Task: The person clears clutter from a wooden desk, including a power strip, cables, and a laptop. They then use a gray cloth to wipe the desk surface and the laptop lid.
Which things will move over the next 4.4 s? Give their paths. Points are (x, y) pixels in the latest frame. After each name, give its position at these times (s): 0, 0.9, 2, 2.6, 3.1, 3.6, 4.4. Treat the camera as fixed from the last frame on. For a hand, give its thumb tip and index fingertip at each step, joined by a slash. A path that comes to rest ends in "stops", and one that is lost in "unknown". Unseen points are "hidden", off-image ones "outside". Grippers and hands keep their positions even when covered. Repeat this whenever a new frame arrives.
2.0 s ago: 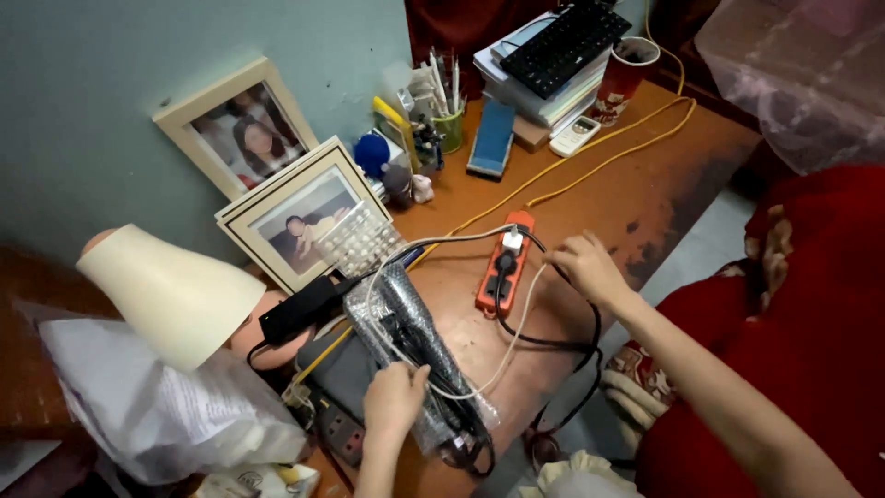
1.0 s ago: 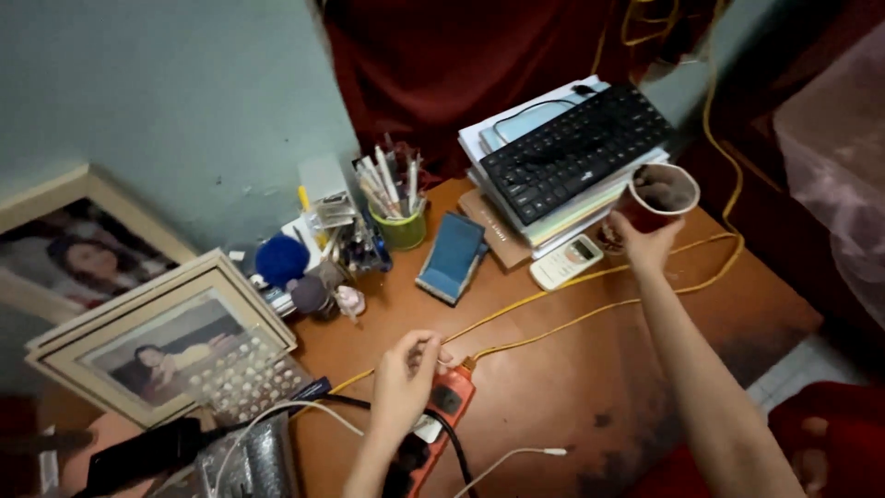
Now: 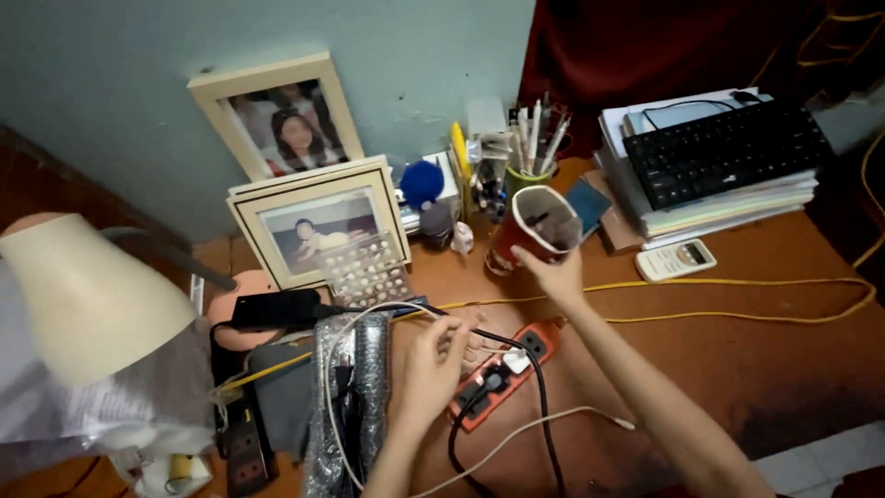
red paper cup: (532, 232) (516, 224) (511, 223) (498, 227) (499, 229) (501, 221) (498, 228)
flat blue case: (588, 208) (588, 208) (564, 208) (550, 202) stops
white remote control: (676, 259) (676, 259) (676, 259) (654, 242) (674, 253) (590, 225) (558, 201)
left hand: (467, 328)/(477, 332) (486, 318)/(483, 302) (529, 255)/(481, 229) (516, 261)/(472, 241) (509, 271)/(465, 251) (500, 273)/(460, 259) (492, 273)/(464, 262)
right hand: (516, 247)/(543, 226) (505, 264)/(539, 215) (563, 181)/(557, 171) (619, 251)/(669, 230) (640, 264)/(692, 243) (579, 271)/(578, 222) (536, 237)/(559, 197)

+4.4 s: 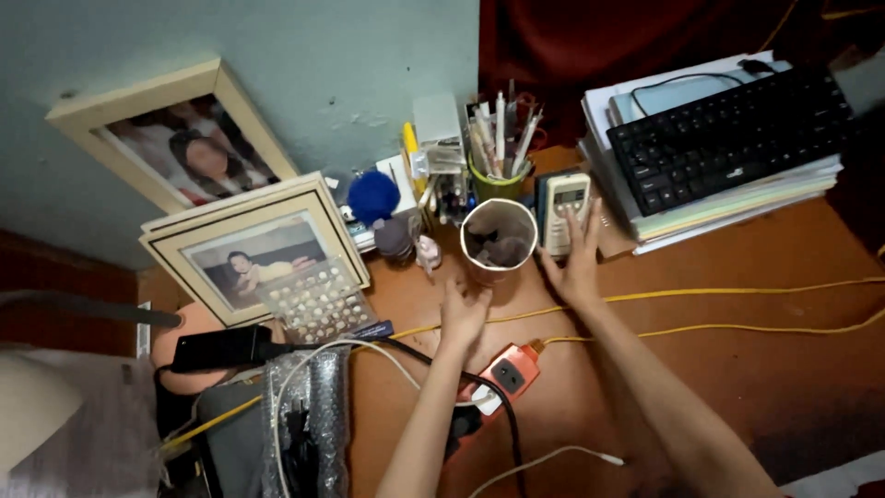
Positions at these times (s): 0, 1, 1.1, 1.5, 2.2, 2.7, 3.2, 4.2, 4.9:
white charger with cable: (487, 398) (487, 398) (487, 398) (487, 398) (487, 398) (487, 398) (487, 398) (492, 382) outside
red paper cup: (498, 242) (518, 226) stops
white remote control: (566, 212) (575, 204) (577, 202) (580, 193) stops
left hand: (492, 289)/(462, 274) (482, 289)/(457, 269) (482, 294)/(458, 272) (399, 362)/(403, 354) outside outside (471, 428)/(464, 379) (483, 408)/(479, 387) outside
right hand: (541, 250)/(566, 208) (548, 239)/(595, 206) (550, 241)/(603, 203) (586, 325)/(584, 335) (411, 493)/outside (498, 407)/(516, 382) (509, 388)/(522, 386) (492, 385)/(511, 365) outside

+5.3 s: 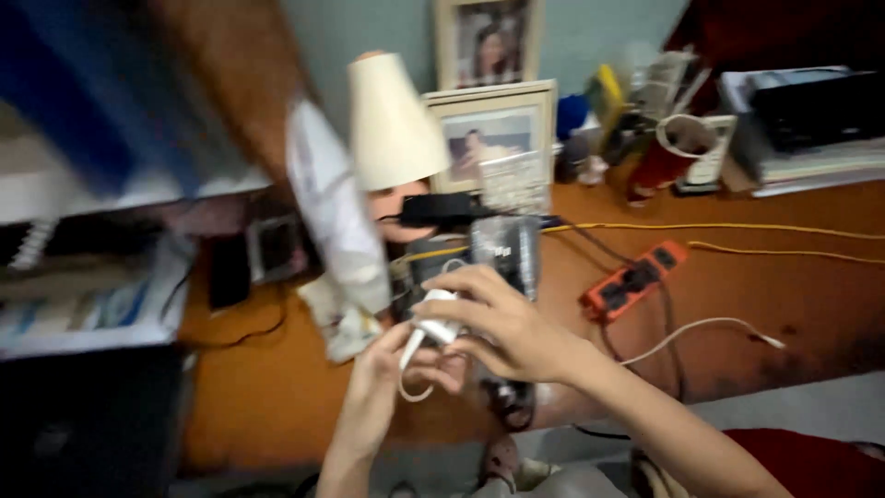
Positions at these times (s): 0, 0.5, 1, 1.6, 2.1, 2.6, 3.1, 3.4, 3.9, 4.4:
white charger with cable: (437, 318) (110, 448) (215, 397) (0, 464) (58, 475) (115, 472) outside outside outside outside
left hand: (386, 362)/(443, 331) (146, 441)/(181, 431) (235, 400)/(253, 415) (160, 412)/(186, 425) (198, 421)/(203, 407) (240, 482)/outside outside (376, 477)/(377, 484) outside outside
right hand: (454, 347)/(419, 308) (303, 458)/(315, 455) (540, 417)/(538, 397) (241, 396)/(219, 383) (296, 391)/(294, 395) (504, 373)/(465, 371) (382, 405)/(340, 420) (326, 468)/(307, 416) outside outside

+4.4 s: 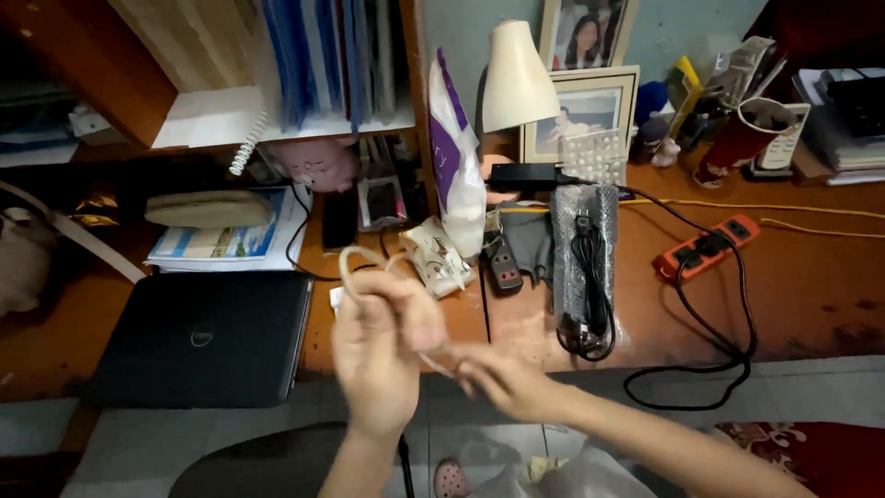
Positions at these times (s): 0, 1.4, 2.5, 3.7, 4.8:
white charger with cable: (343, 296) (125, 209) (166, 283) (288, 260) (431, 347)
left hand: (375, 299)/(409, 297) (181, 199)/(235, 188) outside (222, 303)/(298, 325) (400, 303)/(395, 335)
right hand: (463, 368)/(440, 368) (363, 313)/(368, 305) (302, 322)/(293, 303) (388, 414)/(363, 408) (428, 335)/(411, 330)

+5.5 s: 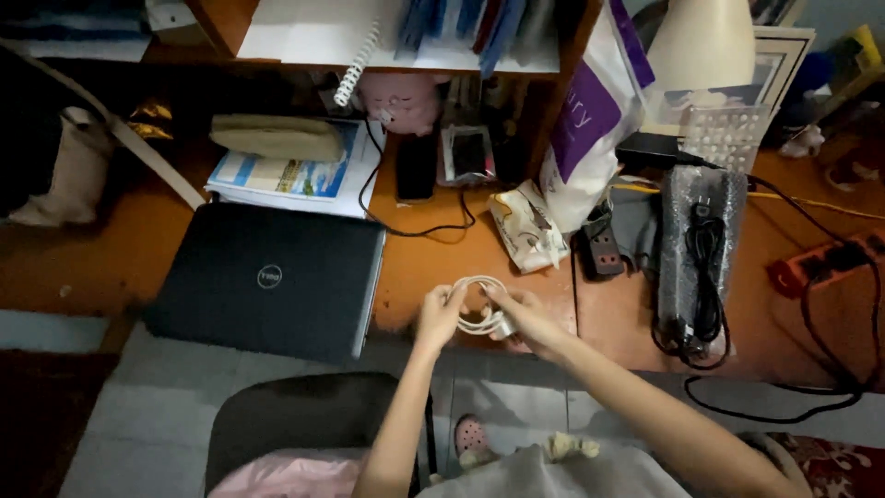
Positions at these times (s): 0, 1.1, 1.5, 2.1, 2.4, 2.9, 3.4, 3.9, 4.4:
white charger with cable: (484, 308) (428, 209) (427, 208) (436, 217) stops
gray cloth: (635, 225) (635, 225) (635, 225) (635, 225) (635, 225) (635, 225) (645, 233) (558, 317) (500, 337)
left hand: (466, 287)/(465, 297) (413, 215)/(408, 224) (410, 209)/(406, 220) (428, 222)/(419, 214) (508, 246)/(514, 240) (519, 305)/(529, 300) (504, 370)/(512, 358) (501, 377)/(511, 365) (433, 384)/(445, 373)
right hand: (482, 286)/(483, 307) (435, 202)/(439, 193) (437, 203)/(447, 204) (505, 251)/(501, 244) (647, 277)/(637, 297) (636, 251)/(644, 217) (630, 267)/(633, 247) (583, 364)/(568, 331) (466, 356)/(466, 319)

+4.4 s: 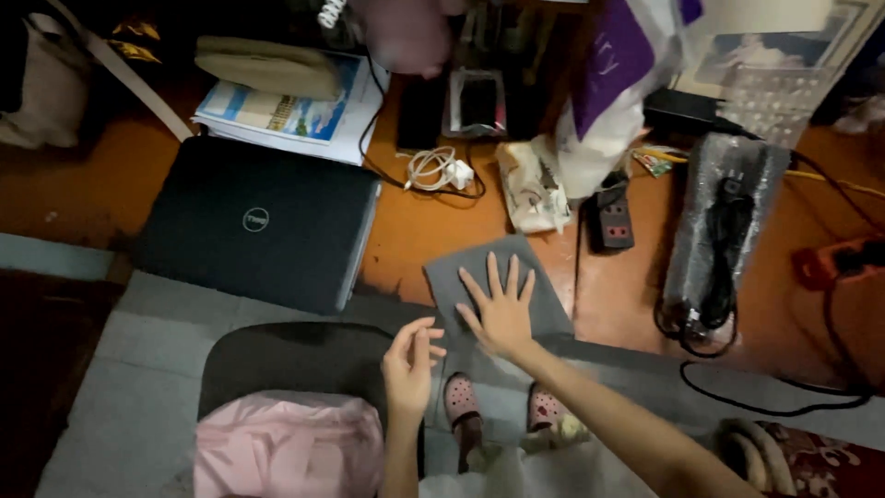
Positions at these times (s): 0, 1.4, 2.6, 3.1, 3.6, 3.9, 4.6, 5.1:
gray cloth: (495, 290) (526, 276) (538, 209) (430, 260) (536, 274) (607, 261) outside outside
cream patterned tissue packet: (532, 187) (483, 168) (352, 245) (331, 260) (475, 212) (514, 175) (624, 139) hidden
left hand: (420, 331)/(434, 322) (471, 214)/(467, 199) (348, 291)/(339, 290) (330, 310)/(323, 311) (456, 242)/(447, 235) (498, 215)/(485, 202) (712, 231)/(715, 208) outside
right hand: (457, 307)/(461, 269) (492, 289)/(484, 259) (509, 201)/(510, 173) (390, 287)/(382, 265) (495, 283)/(495, 262) (596, 280)/(589, 249) outside outside

